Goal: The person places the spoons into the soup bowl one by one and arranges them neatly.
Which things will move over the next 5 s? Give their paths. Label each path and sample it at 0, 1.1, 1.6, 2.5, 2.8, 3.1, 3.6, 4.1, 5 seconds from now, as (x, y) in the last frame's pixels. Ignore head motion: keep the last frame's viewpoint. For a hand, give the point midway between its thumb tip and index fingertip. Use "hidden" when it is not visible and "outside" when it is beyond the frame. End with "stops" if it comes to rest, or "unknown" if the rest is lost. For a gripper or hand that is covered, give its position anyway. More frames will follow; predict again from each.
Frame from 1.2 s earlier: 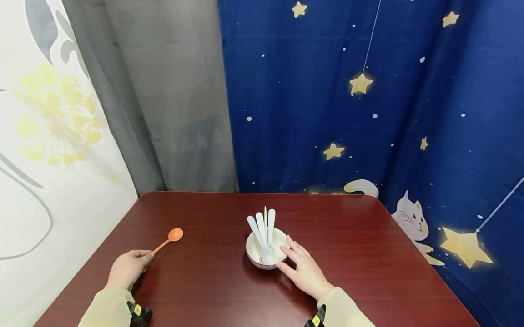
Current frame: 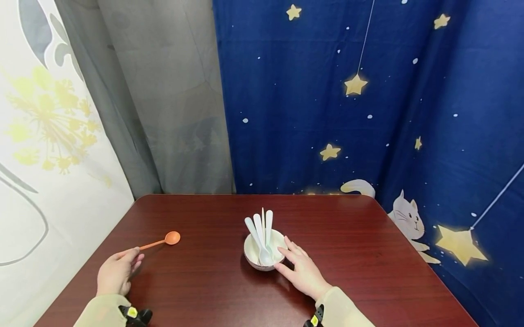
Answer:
orange long-handled spoon: (156, 243) (152, 242) (160, 239) (196, 226) (210, 227) (222, 226) (239, 230) (248, 237) (253, 244)
left hand: (132, 250) (125, 240) (132, 234) (171, 217) (185, 216) (199, 214) (217, 215) (230, 220) (237, 226)

